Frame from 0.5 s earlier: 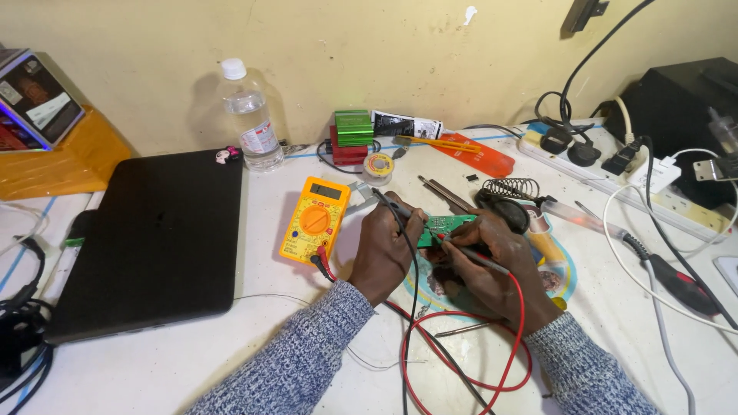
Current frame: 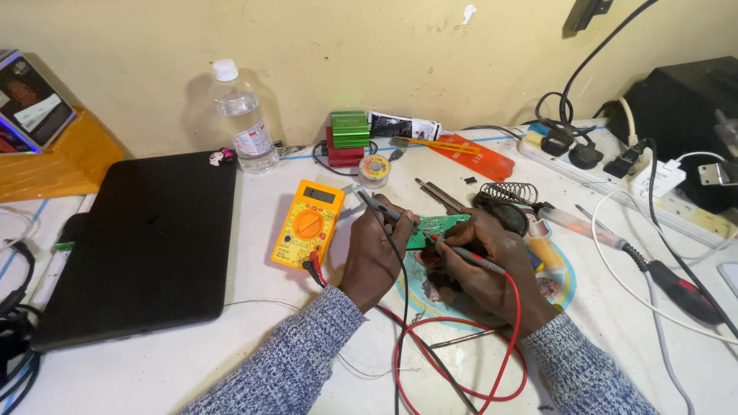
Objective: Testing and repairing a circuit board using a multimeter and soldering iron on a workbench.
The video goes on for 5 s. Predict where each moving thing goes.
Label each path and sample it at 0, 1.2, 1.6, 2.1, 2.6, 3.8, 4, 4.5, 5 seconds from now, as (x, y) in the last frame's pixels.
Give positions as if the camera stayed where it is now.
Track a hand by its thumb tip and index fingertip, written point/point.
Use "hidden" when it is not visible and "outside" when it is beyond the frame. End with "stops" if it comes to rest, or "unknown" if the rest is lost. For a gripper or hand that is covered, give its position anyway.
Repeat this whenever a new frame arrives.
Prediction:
multimeter probe with red lead: (468, 255) (469, 256) (468, 255) (548, 275) (593, 312) (521, 308) (516, 312) (486, 310) (498, 305)
soldering iron with clear orange handle: (573, 222) (573, 222) (573, 222) (573, 222) (578, 281) (508, 280) (504, 284) (487, 292) (499, 288)
right hand: (440, 247)/(453, 242) (438, 248)/(453, 242) (441, 245)/(451, 237) (580, 233)/(563, 241) (580, 257)/(601, 280) (495, 277)/(501, 268) (488, 280)/(496, 268) (473, 288)/(476, 279) (485, 282)/(489, 275)

